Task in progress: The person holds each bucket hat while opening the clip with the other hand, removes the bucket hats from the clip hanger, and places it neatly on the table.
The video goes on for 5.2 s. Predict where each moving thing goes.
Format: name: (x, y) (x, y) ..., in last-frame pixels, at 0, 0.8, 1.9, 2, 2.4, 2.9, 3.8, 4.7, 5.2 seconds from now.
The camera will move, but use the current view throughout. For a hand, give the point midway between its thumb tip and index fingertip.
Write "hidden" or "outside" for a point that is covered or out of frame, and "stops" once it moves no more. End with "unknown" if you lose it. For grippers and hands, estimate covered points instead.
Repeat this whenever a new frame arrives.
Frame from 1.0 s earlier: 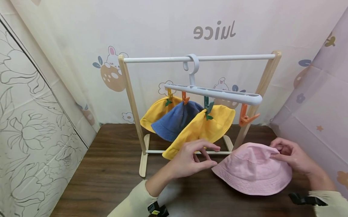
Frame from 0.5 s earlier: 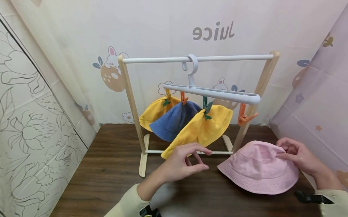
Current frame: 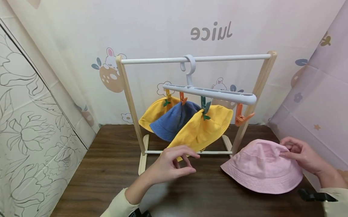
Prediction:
left hand: (202, 166) (182, 163) (159, 153) (158, 153) (156, 149) (154, 146) (152, 141) (155, 141) (156, 141)
right hand: (288, 152) (293, 150) (289, 150) (288, 150) (286, 149) (284, 148) stops

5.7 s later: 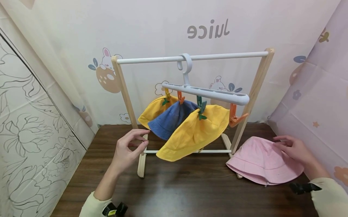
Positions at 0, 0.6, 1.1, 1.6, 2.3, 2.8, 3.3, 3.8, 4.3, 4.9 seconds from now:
pink bucket hat: (264, 161) (257, 163) stops
left hand: (153, 138) (152, 136) (151, 135) (153, 135) (154, 134) (157, 134) (160, 134) (162, 133) (164, 132) (166, 130)
right hand: (280, 145) (282, 139) (280, 133) (280, 131) (274, 127) (270, 126) (265, 126) (261, 126) (259, 125) (254, 126)

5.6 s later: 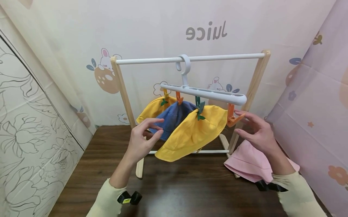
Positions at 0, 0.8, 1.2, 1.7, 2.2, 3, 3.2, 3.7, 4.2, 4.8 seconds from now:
left hand: (167, 127) (174, 122) (178, 119) (183, 116) (187, 113) (191, 109) (191, 110) stops
right hand: (242, 123) (235, 120) (231, 118) (227, 113) (223, 110) (220, 110) (218, 109) (214, 112) (212, 115) (213, 114)

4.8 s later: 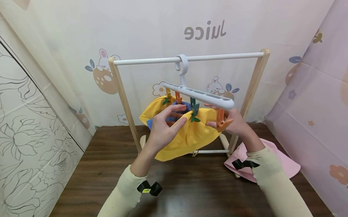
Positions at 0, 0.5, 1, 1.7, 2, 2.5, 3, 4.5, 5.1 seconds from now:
left hand: (191, 113) (192, 113) (192, 113) (194, 114) (194, 114) (196, 110) (200, 107) (205, 102) (207, 103)
right hand: (212, 114) (214, 115) (217, 115) stops

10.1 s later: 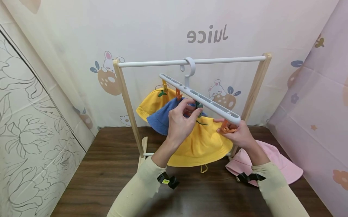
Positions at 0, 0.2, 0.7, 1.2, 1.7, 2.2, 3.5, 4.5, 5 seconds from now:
yellow bucket hat with green sprout: (200, 142) (200, 142) (202, 143) (202, 144) (202, 145) (203, 147) (204, 154) (207, 157) (209, 158)
right hand: (223, 127) (224, 128) (223, 129) (223, 130) (223, 130) (223, 131) (225, 138) (231, 143) (231, 144)

